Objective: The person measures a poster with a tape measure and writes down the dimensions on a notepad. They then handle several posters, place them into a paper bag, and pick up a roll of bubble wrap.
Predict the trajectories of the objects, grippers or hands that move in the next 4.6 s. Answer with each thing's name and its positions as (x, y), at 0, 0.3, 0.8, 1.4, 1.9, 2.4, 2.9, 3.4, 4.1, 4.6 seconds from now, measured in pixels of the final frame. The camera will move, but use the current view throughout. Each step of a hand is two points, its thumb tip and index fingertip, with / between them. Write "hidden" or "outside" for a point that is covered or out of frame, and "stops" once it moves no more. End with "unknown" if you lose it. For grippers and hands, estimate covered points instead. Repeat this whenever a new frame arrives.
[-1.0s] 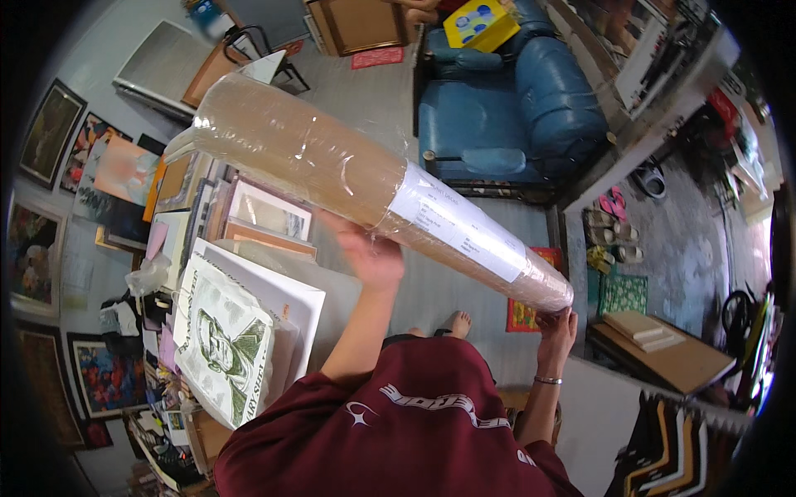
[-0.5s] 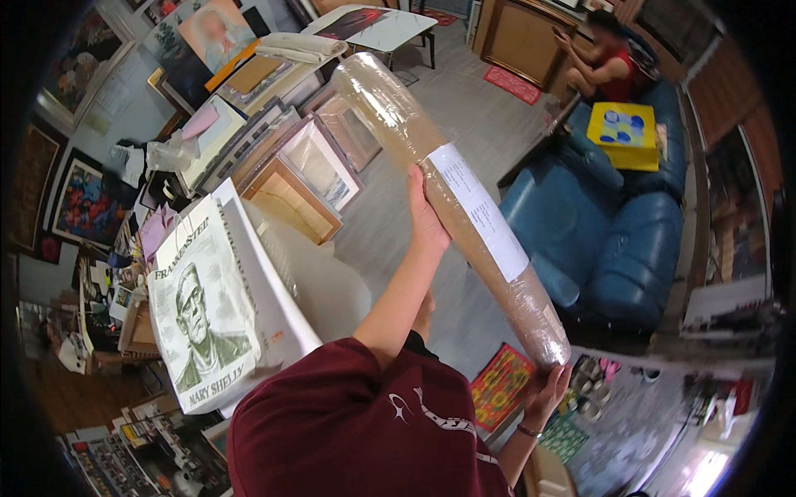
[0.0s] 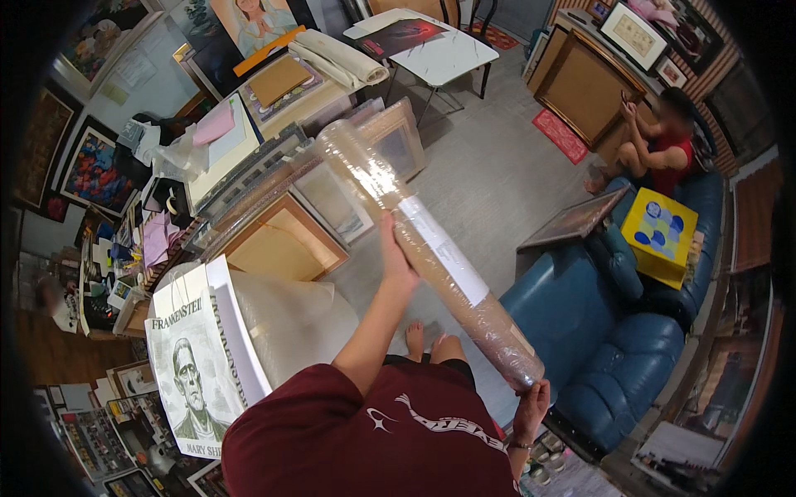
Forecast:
plastic-wrapped cardboard tube with white label: (429, 252) (411, 192) (453, 97) (454, 31) outside outside (339, 26) (312, 60) (306, 77) (358, 10)
left hand: (382, 211)/(412, 207) (349, 176)/(372, 167) (421, 89)/(433, 92) (473, 53)/(468, 62) outside/(416, 8) (462, 19)/(438, 31) (388, 54)/(356, 64) (345, 89)/(318, 96) (307, 93)/(290, 102) (381, 22)/(366, 24)
right hand: (538, 383)/(532, 385) (551, 290)/(546, 293) (534, 149)/(532, 124) (510, 66)/(507, 52) (459, 16)/(443, 10) (440, 14)/(427, 14) (415, 34)/(407, 38) (481, 80)/(483, 85) (500, 86)/(504, 93) (565, 54)/(571, 54)

